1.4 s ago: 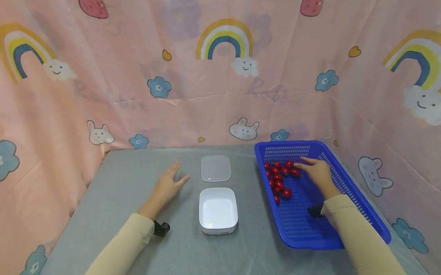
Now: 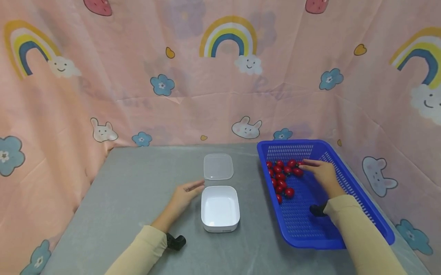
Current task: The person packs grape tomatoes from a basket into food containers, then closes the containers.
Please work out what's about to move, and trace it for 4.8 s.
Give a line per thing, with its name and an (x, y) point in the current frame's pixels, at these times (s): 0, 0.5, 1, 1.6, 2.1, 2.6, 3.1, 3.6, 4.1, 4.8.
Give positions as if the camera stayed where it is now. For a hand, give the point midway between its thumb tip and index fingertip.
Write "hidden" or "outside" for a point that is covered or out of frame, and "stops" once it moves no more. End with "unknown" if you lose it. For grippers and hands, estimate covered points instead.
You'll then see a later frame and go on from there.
red grape tomato: (298, 173) (298, 173) (298, 173) (297, 171) (297, 169) (294, 157) (286, 155) (277, 154) (269, 155) (260, 158)
right hand: (307, 162) (307, 163) (307, 164) (302, 167) (303, 166) (300, 154) (292, 153) (283, 152) (276, 153) (265, 155)

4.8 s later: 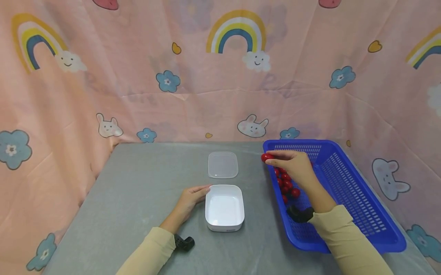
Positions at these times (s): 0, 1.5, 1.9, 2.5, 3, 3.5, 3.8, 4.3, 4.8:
red grape tomato: (267, 158) (234, 179) (226, 183) (218, 191) (214, 196) (214, 197) stops
right hand: (272, 155) (241, 175) (233, 180) (223, 189) (220, 194) (219, 195) (219, 196) stops

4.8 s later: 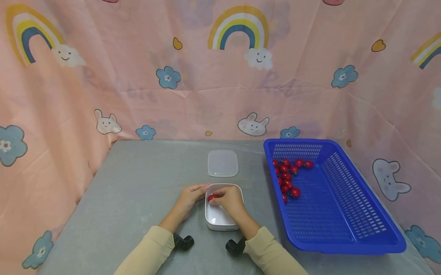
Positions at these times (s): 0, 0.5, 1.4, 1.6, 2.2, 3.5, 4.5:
right hand: (218, 198) (218, 197) (222, 185) (225, 182) (242, 167) (288, 156) (293, 161)

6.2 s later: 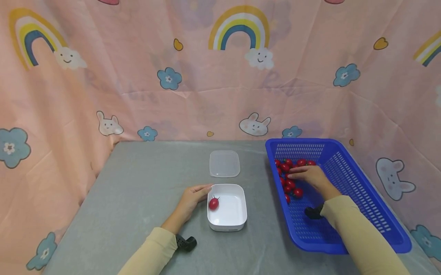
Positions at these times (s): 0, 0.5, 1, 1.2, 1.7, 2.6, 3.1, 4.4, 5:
red grape tomato: (289, 176) (288, 168) (287, 160) (285, 158) (277, 156) (262, 162) (253, 165) (230, 176) (224, 185)

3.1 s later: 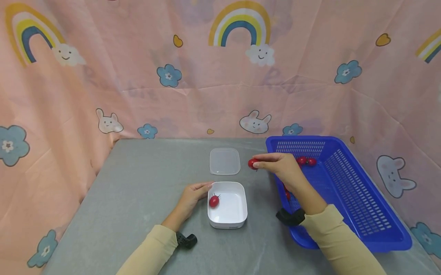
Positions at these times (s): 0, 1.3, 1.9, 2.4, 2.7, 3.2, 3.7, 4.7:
red grape tomato: (254, 163) (231, 174) (224, 183) (220, 188) (218, 191) (216, 193) stops
right hand: (260, 159) (239, 169) (231, 180) (226, 185) (223, 187) (221, 189) stops

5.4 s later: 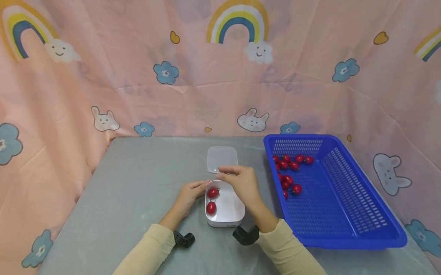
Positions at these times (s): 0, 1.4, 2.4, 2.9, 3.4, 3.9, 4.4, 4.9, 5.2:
red grape tomato: (294, 166) (294, 166) (294, 166) (294, 166) (294, 166) (294, 165) (295, 162) (287, 151) (280, 150)
right hand: (224, 171) (281, 143) (300, 145) (304, 150) (303, 155) (301, 159) (299, 159) (293, 148) (286, 146)

